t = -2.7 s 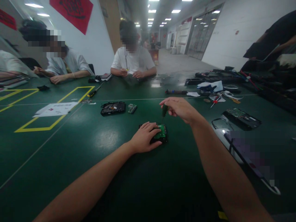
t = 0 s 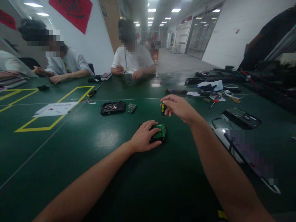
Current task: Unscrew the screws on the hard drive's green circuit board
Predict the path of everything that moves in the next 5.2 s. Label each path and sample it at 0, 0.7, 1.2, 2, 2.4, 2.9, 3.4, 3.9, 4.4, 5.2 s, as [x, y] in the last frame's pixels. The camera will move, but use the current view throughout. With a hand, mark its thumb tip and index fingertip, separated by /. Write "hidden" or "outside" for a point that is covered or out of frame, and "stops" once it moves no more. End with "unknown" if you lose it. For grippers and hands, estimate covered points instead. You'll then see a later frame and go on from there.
right hand: [163, 102]/[161, 102] [163, 102]/[161, 104] [162, 102]/[162, 102] [164, 102]/[161, 104] [164, 102]/[164, 102] [165, 102]/[162, 103] [165, 103]/[162, 104] [162, 102]/[159, 107] [156, 104]/[157, 108] [162, 104]/[162, 107]

